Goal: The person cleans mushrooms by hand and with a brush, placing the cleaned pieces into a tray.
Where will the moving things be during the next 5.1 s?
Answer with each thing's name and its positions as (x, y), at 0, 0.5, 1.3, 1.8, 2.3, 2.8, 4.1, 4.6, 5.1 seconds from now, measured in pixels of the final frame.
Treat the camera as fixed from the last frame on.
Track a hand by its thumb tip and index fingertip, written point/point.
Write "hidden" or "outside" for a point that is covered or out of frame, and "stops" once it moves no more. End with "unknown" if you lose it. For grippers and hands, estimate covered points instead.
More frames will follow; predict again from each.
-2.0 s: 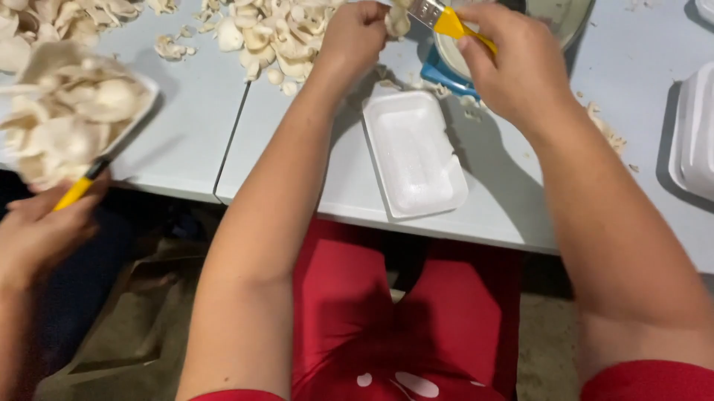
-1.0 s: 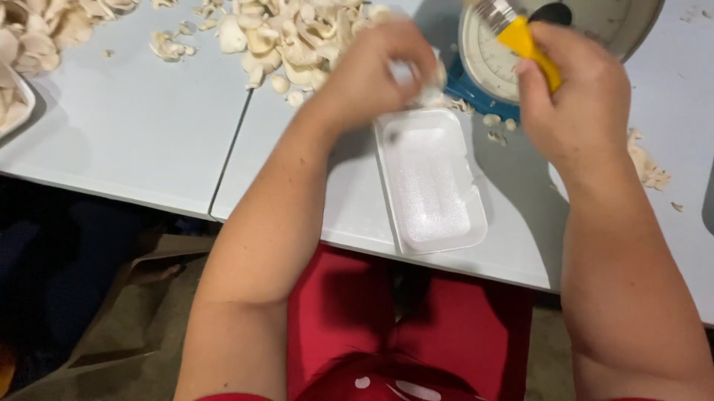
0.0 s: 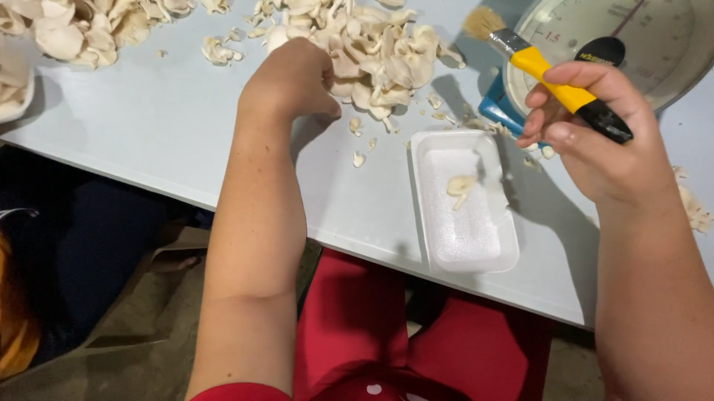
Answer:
yellow and black brush: (547, 74) (553, 84) (547, 90) (549, 94) (541, 98) (545, 101) (567, 93) (551, 95) (552, 88)
small rounded mushroom piece: hidden hidden hidden (455, 147) (483, 163) (483, 163) hidden hidden hidden
pale fan-shaped mushroom piece: hidden hidden hidden hidden hidden (387, 21) (481, 158) (490, 171) (490, 171)
left hand: (330, 113)/(320, 96) (326, 76)/(341, 73) (319, 81)/(329, 96) (464, 171)/(475, 158) (340, 97)/(349, 111) (345, 13)/(348, 7) (471, 148)/(477, 141) (341, 146)/(348, 149) (413, 124)/(421, 129)
right hand: (554, 131)/(553, 81) (579, 96)/(551, 81) (564, 99)/(539, 86) (560, 102)/(539, 88) (555, 110)/(533, 95) (551, 119)/(535, 90) (582, 104)/(567, 84) (563, 110)/(549, 89) (564, 99)/(551, 82)

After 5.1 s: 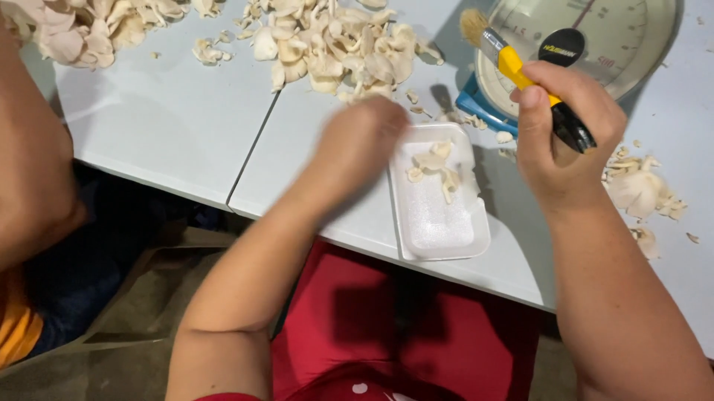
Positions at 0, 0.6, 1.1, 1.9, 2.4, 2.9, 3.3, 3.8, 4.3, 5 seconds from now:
yellow and black brush: (524, 79) (516, 85) (509, 88) (523, 64) (517, 72) (515, 89) (536, 77) (550, 74) (571, 63) (542, 80)
round mushroom cap: hidden hidden (351, 90) (390, 99) (454, 170) stops
small cream mushroom piece: hidden hidden hidden hidden hidden hidden (430, 48) (439, 44) (438, 46) (433, 161)
left hand: (398, 118)/(407, 123) (323, 92)/(340, 86) (345, 98)/(361, 86) (397, 123)/(409, 92) (437, 109)/(442, 86) (339, 36)/(351, 36) (423, 49)/(439, 31) (433, 26)/(443, 25) (440, 47)/(451, 22) (418, 41)/(436, 14)
right hand: (534, 88)/(525, 74) (524, 95)/(514, 78) (511, 100)/(507, 81) (546, 65)/(527, 55) (526, 75)/(513, 63) (519, 99)/(514, 80) (562, 86)/(541, 71) (574, 78)/(557, 67) (597, 63)/(584, 56) (553, 83)/(544, 74)

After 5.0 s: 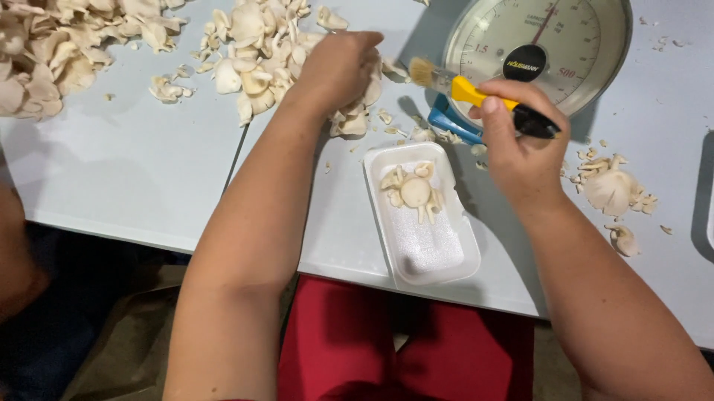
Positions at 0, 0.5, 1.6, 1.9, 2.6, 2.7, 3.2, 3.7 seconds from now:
yellow and black brush: (480, 97) (489, 88) (481, 97) (465, 112) (480, 94) (486, 91) (477, 83) (479, 83)
ragged white mushroom piece: hidden (361, 60) (365, 115) (367, 118) hidden hidden hidden hidden
white oyster mushroom piece: hidden hidden hidden hidden (395, 81) (391, 77) (374, 59) (362, 45)
left hand: (364, 62)/(378, 34) (338, 64)/(359, 50) (351, 103)/(365, 106) (362, 116)/(345, 115) (382, 79)/(387, 77) (375, 74)/(379, 66) (364, 53)/(375, 42) (350, 28)/(356, 36)
right hand: (490, 100)/(482, 91) (512, 92)/(494, 80) (495, 96)/(483, 89) (478, 107)/(467, 101) (507, 87)/(486, 84) (512, 87)/(493, 83) (511, 86)/(492, 77) (501, 84)/(490, 78)

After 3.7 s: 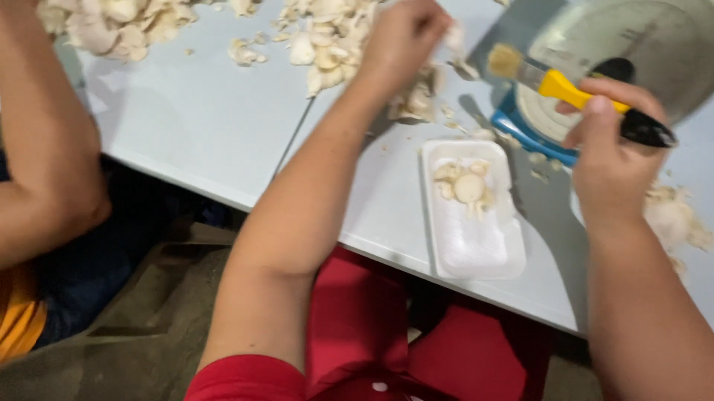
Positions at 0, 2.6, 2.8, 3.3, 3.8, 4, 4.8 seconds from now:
yellow and black brush: (575, 94) (490, 103) (514, 105) (521, 106) (543, 104) (539, 111) (570, 109)
white oyster mushroom piece: (454, 39) (503, 167) stops
stack of white foam trays: hidden outside (331, 151) (107, 50) (168, 68) stops
left hand: (445, 20)/(448, 29) (696, 376)/outside (351, 131)/(349, 93) (132, 120)/(139, 111) (404, 60)/(420, 55) (403, 65)/(413, 69) (473, 32)/(479, 34)
right hand: (600, 97)/(586, 90) (499, 108)/(490, 98) (510, 114)/(512, 111) (527, 111)/(522, 99) (539, 115)/(538, 96) (535, 125)/(532, 107) (595, 106)/(577, 99)

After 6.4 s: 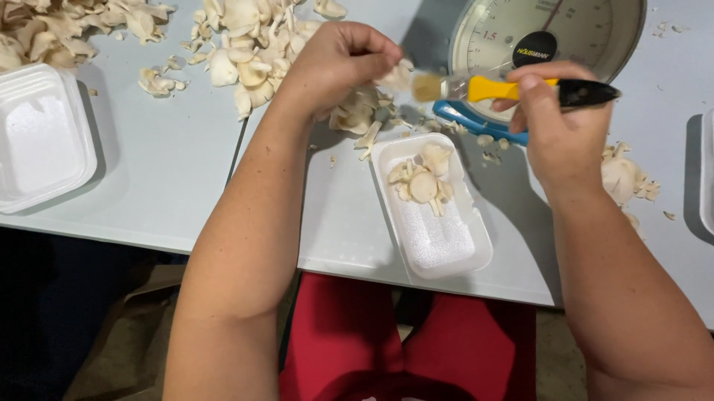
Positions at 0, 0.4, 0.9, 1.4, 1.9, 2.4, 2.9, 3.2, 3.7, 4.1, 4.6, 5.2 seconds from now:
yellow and black brush: (504, 90) (509, 82) (521, 68) (535, 69) (535, 74) (530, 72) (492, 93) (498, 85) (498, 81) (501, 78) (488, 84) (520, 70)
broad oyster mushroom with stem: (395, 75) (391, 80) (411, 61) (406, 53) (437, 167) (426, 161) stops
small thin-stemmed oyster mushroom: hidden hidden hidden hidden hidden hidden hidden (376, 57) (395, 66) (405, 60) (394, 69) (409, 97)
left hand: (394, 66)/(400, 62) (383, 64)/(401, 47) (402, 78)/(408, 76) (396, 75)/(400, 74) (439, 200)/(414, 179) (417, 106)/(426, 107) (339, 61)/(351, 64) (358, 50)/(373, 52) (383, 57)/(399, 51) (398, 79)/(416, 59) (394, 82)/(408, 66) (411, 99)/(428, 96)
right hand: (529, 73)/(514, 79) (532, 73)/(516, 72) (564, 61)/(546, 59) (562, 63)/(546, 61) (557, 65)/(542, 64) (550, 63)/(536, 61) (502, 88)/(496, 82) (511, 84)/(501, 76) (524, 72)/(507, 70) (533, 70)/(514, 69) (514, 84)/(500, 75) (535, 79)/(528, 60)

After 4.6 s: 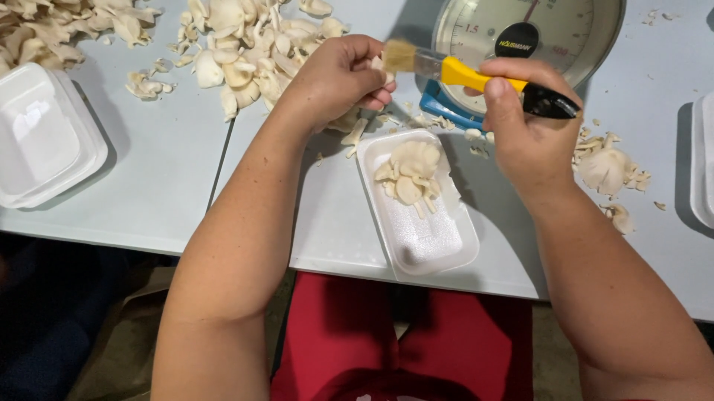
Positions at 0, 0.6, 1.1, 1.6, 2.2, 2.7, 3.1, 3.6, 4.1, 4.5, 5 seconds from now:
yellow and black brush: (475, 79) (506, 64) (496, 73) (493, 71) (494, 71) (494, 67) (492, 73) (496, 69) (485, 80) (492, 73) (497, 73)
small thin-stemmed oyster mushroom: (382, 67) (396, 95) (416, 137) (436, 179) stops
small round-capped mushroom: hidden hidden hidden hidden (372, 49) (367, 46) (435, 170) (430, 157) stops
small white mushroom piece: hidden hidden hidden hidden hidden hidden hidden hidden hidden (388, 74) (385, 52)
left hand: (383, 79)/(398, 63) (400, 96)/(417, 92) (446, 187)/(460, 182) (351, 70)/(375, 55) (369, 63)/(387, 36) (370, 65)/(385, 35) (435, 192)/(451, 167) (393, 85)/(397, 87) (353, 99)/(364, 106) (371, 65)/(382, 68) (369, 46)/(372, 34)
right hand: (501, 78)/(487, 69) (520, 72)/(514, 53) (508, 76)/(502, 62) (504, 76)/(498, 61) (514, 74)/(502, 61) (516, 68)/(502, 58) (509, 72)/(497, 64) (514, 69)/(502, 58) (499, 79)/(489, 70) (514, 70)/(499, 63) (531, 70)/(512, 63)

